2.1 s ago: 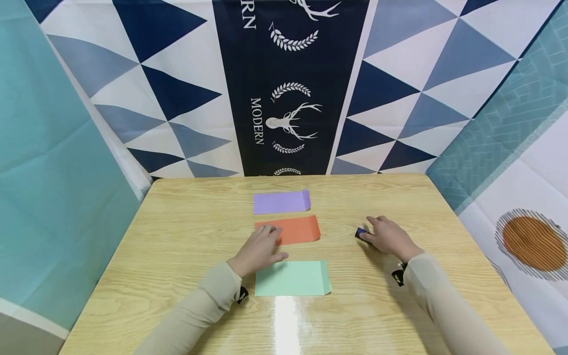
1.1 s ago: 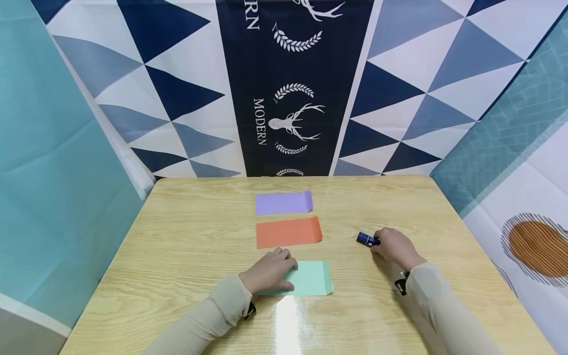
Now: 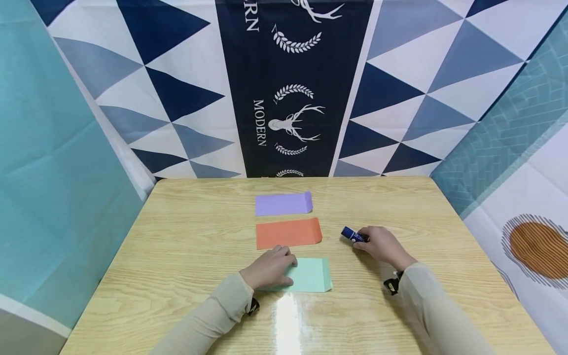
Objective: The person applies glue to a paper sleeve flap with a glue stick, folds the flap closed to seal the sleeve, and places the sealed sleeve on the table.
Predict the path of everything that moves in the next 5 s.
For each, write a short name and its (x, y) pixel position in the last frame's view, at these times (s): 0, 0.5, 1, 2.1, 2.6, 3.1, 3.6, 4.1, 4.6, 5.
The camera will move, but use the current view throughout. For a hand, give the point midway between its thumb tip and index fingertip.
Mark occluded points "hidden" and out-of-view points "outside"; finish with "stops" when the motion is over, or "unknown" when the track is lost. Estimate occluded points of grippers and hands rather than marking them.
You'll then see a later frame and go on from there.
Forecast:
blue and white glue stick: (358, 239) (343, 233) (330, 235) (319, 243) (316, 244) (314, 244) (315, 243) (314, 241) (317, 240) (321, 241)
dark blue glue stick cap: (348, 233) (333, 226) (319, 228) (307, 238) (304, 239) (303, 238) stops
left hand: (304, 274) (304, 273) (304, 273) (310, 231) (315, 238) (315, 240) (315, 238) (308, 235) (315, 236) (313, 240)
right hand: (364, 242) (350, 236) (337, 237) (324, 249) (321, 249) (317, 249) (319, 249) (318, 245) (319, 245) (323, 246)

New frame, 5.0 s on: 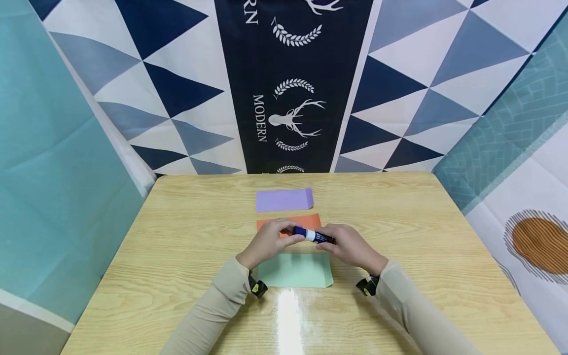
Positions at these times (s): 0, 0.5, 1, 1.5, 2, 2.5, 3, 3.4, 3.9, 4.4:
blue and white glue stick: (321, 238) (321, 238) (321, 237) (324, 234) (330, 230) (336, 227) (339, 225) (340, 223) (339, 221) (332, 225)
dark blue glue stick cap: (300, 232) (298, 233) (296, 231) (296, 235) (308, 235) (325, 232) (335, 236) stops
left hand: (314, 236) (311, 235) (310, 234) (310, 236) (320, 239) (335, 236) (344, 239) (343, 232) (337, 229) (325, 229)
right hand: (323, 242) (323, 242) (323, 241) (327, 237) (333, 233) (340, 232) (344, 227) (344, 224) (343, 222) (336, 226)

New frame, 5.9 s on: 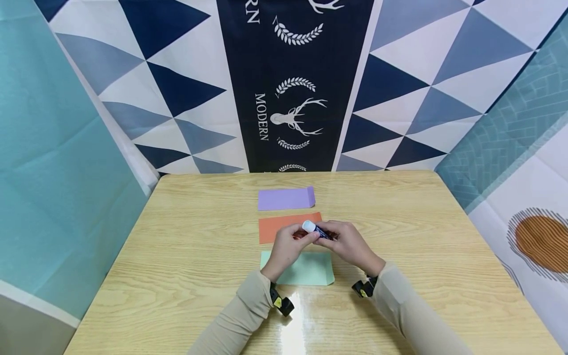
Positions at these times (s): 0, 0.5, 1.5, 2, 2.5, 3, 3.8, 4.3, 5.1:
blue and white glue stick: (318, 232) (314, 230) (312, 227) (310, 228) (310, 225) stops
left hand: (326, 233) (322, 229) (319, 224) (318, 225) (316, 222) stops
right hand: (321, 234) (322, 234) (328, 239) (331, 244) (327, 237) (328, 235) (330, 234) (327, 234) (326, 236)

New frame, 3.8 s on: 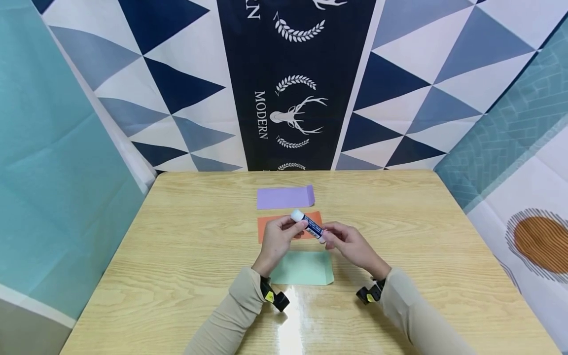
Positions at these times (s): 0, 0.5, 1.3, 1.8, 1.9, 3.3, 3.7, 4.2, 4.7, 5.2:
blue and white glue stick: (309, 225) (309, 226) (306, 224) (306, 224) (307, 224) (306, 223) (310, 226) (311, 230) (314, 236) (316, 236)
left hand: (316, 221) (316, 222) (313, 221) (311, 220) (312, 220) (313, 221) (316, 223) (317, 230) (320, 240) (322, 242)

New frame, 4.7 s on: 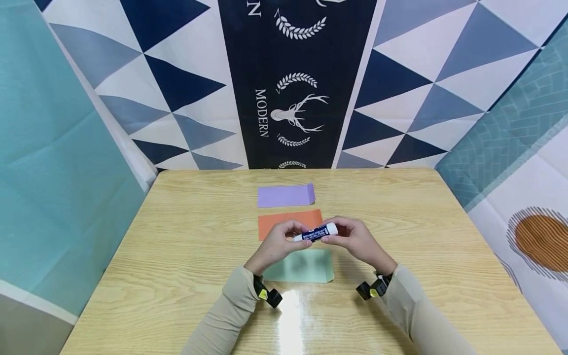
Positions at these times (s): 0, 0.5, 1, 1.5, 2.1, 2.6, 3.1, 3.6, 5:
blue and white glue stick: (315, 234) (317, 234) (315, 233) (322, 234) (327, 232) (330, 233) (329, 228) (324, 234) (324, 255)
left hand: (321, 238) (323, 240) (322, 240) (316, 239) (312, 263) (312, 266) (314, 260) stops
right hand: (330, 233) (326, 233) (321, 237) (328, 234) (333, 233) (336, 232) (334, 231) (331, 234) (329, 257)

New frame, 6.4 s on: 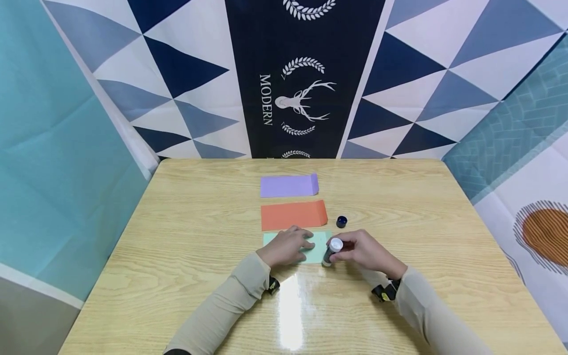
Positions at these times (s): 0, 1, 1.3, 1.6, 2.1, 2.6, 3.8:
blue and white glue stick: (332, 251) (329, 251) (333, 236) (323, 232) (327, 246) (330, 232) (328, 251)
right hand: (337, 251) (335, 253) (337, 241) (329, 235) (332, 248) (334, 236) (334, 256)

